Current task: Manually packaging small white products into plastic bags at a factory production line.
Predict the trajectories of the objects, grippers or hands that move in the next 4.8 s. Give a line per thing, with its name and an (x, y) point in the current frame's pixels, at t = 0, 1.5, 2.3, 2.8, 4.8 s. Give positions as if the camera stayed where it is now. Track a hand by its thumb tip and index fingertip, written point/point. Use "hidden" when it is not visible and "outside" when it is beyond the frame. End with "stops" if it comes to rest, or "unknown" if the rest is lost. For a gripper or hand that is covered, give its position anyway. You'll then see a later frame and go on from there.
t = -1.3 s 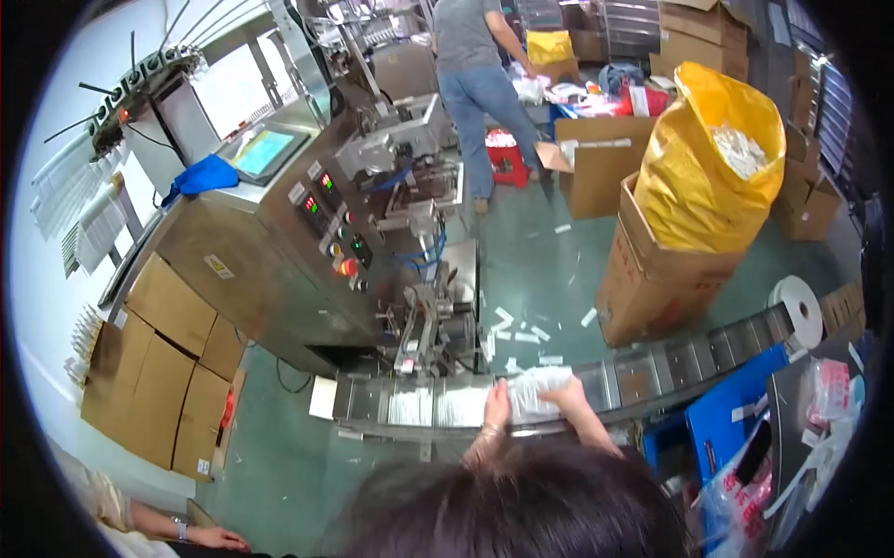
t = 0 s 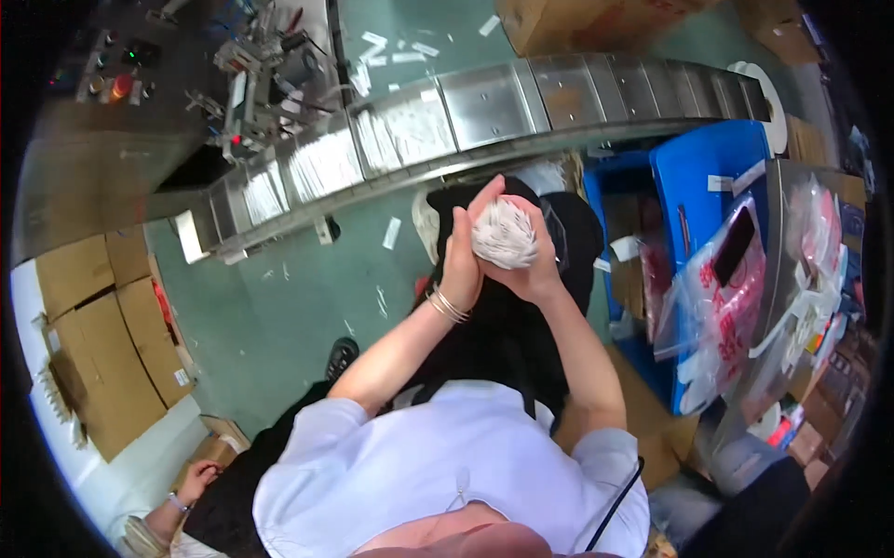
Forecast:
bundle of white paper-wrapped packets: (504, 234) (554, 253) (534, 240) hidden (549, 342)
small clear plastic bag: hidden (545, 256) (532, 245) (565, 232) (553, 334)
left hand: (455, 205)/(498, 185) (538, 232)/(540, 227) (522, 246)/(525, 239) (565, 265)/(560, 238) (549, 287)/(554, 239)
right hand: (504, 238)/(501, 204) (571, 270)/(572, 235) (554, 257)/(556, 235) (562, 261)/(558, 231) (657, 338)/(686, 268)

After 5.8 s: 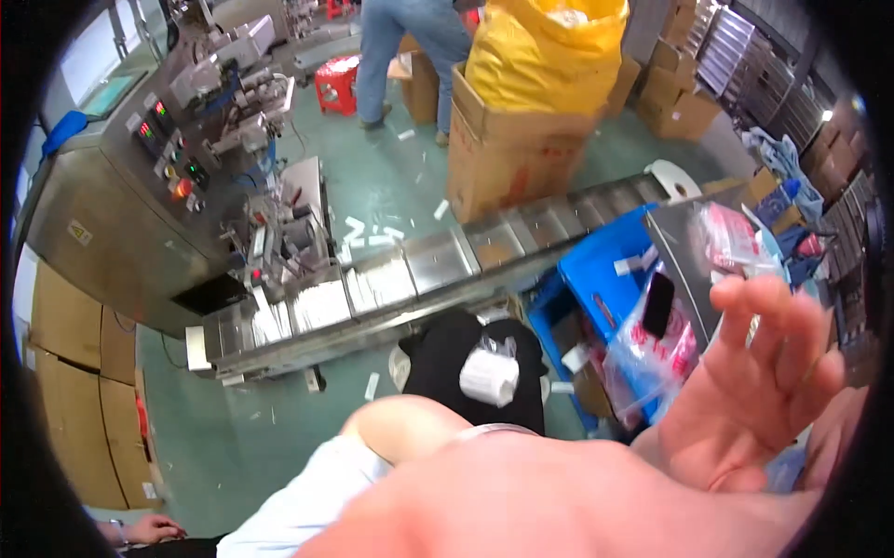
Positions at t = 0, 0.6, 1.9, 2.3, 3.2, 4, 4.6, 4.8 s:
right hand: (728, 543)/(842, 360) (800, 435)/(788, 341) (508, 367)/(528, 338) (378, 291)/(393, 274) (355, 295)/(403, 273) (348, 293)/(363, 299) (358, 296)/(372, 299) (345, 300)/(353, 301)

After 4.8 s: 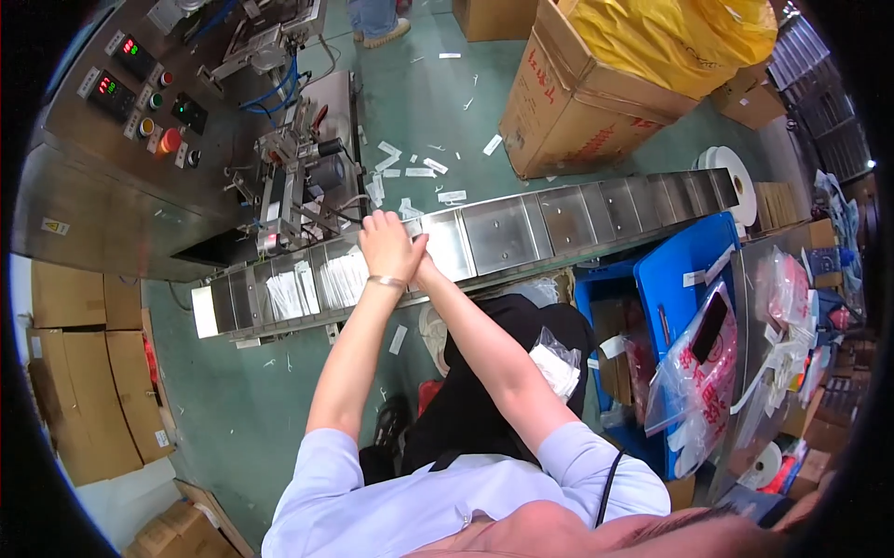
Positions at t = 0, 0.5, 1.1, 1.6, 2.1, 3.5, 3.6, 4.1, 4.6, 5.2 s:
bundle of white paper-wrapped packets: (555, 370) (555, 370) (555, 370) (555, 370) (555, 370) (555, 370) (555, 370) (547, 367) (539, 352) (531, 357)
bundle of white paper-wrapped packets: (421, 249) (417, 250) (410, 251) (516, 277) (701, 341) (665, 364) (652, 380) (610, 402) (577, 383) (563, 386)
small clear plastic bag: (556, 364) (556, 364) (556, 364) (556, 364) (556, 364) (556, 364) (556, 364) (547, 366) (542, 357) (535, 367)
left hand: (415, 228)/(396, 215) (410, 199)/(403, 197) (396, 247)/(394, 246) (472, 285)/(483, 260) (689, 297)/(691, 299) (612, 338)/(614, 320) (575, 358)/(572, 335) (554, 391)/(550, 387) (542, 377)/(546, 368) (550, 364)/(556, 358)
right hand: (383, 250)/(390, 247) (390, 262)/(396, 242) (404, 259)/(405, 245) (484, 289)/(507, 254) (666, 337)/(693, 318) (623, 375)/(642, 337) (616, 394)/(632, 355) (583, 418)/(596, 382) (551, 393)/(569, 360) (542, 389)/(559, 365)

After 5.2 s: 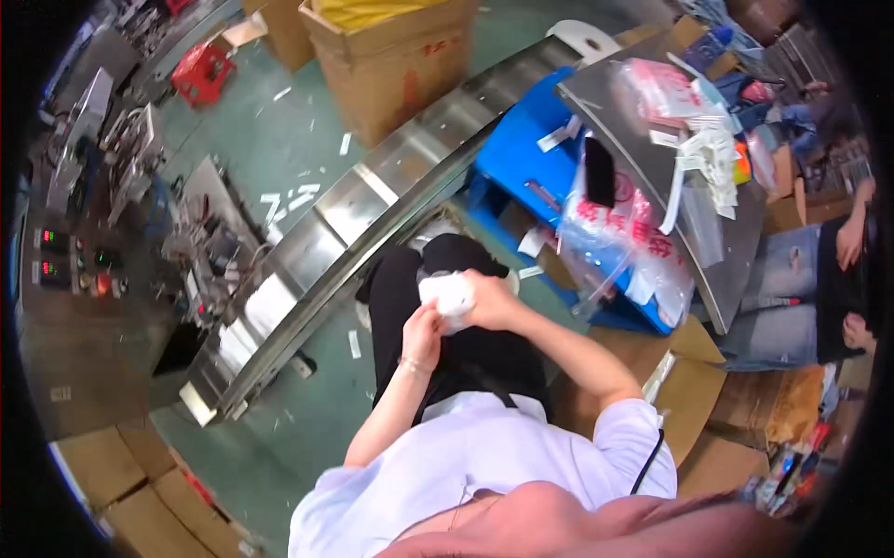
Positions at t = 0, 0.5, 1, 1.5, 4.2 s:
small clear plastic bag: (443, 297) (444, 292) (442, 294) (444, 292) (459, 305)
left hand: (452, 287)/(456, 279) (444, 302)/(440, 301) (447, 307)/(444, 307) (449, 303)/(445, 301) (463, 332)/(452, 282)
right hand: (455, 312)/(461, 283) (465, 306)/(463, 291) (464, 299)/(459, 284) (475, 310)/(460, 283) (545, 295)/(554, 250)

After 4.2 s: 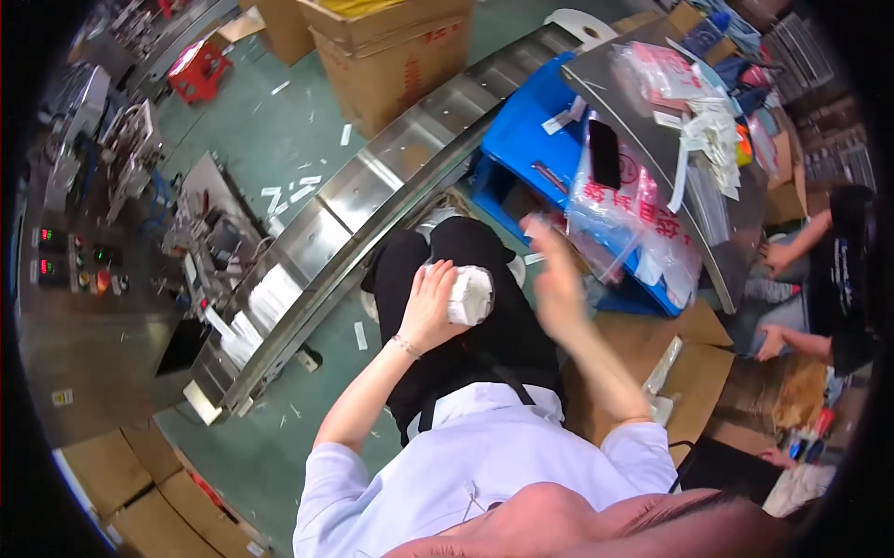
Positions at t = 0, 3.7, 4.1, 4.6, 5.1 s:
small clear plastic bag: (465, 294) (464, 317) (464, 317) (472, 332) (463, 333)
left hand: (471, 321)/(458, 269) (301, 513)/(207, 444) (439, 351)/(432, 303) (466, 359)/(468, 295) unknown

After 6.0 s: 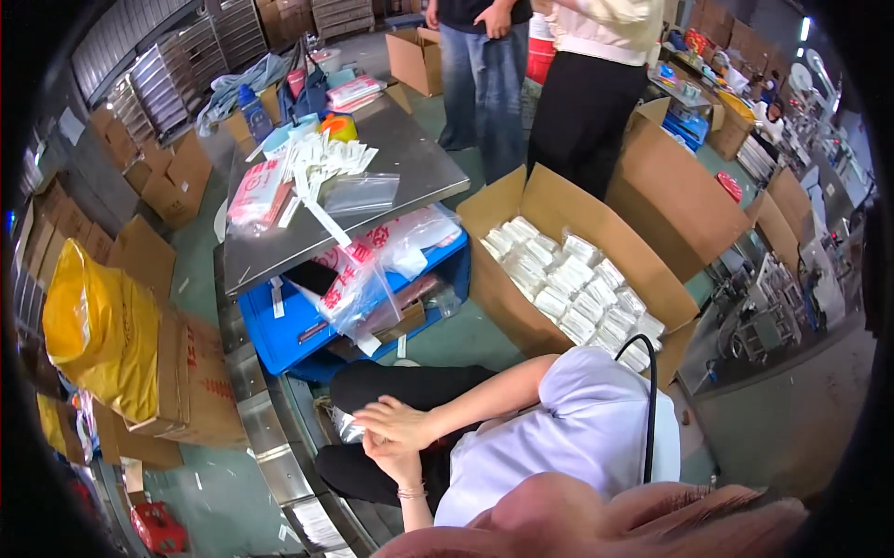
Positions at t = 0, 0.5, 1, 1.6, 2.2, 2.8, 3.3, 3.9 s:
small clear plastic bag: (383, 441) (403, 440) (379, 439) (379, 439) (396, 432) (379, 438) (355, 437) (349, 437)
left hand: (393, 434)/(374, 419) (386, 439)/(375, 434) outside/(194, 526) (405, 446)/(387, 451) (392, 447)/(397, 451) (385, 453)/(392, 455) (361, 444)/(365, 443) (366, 441)/(363, 445)
right hand: (375, 444)/(357, 413) (389, 423)/(394, 419) (340, 282)/(296, 296) (391, 406)/(373, 393) (373, 162)/(277, 141) (385, 415)/(368, 394) (373, 410)/(377, 408) (383, 416)/(370, 411)

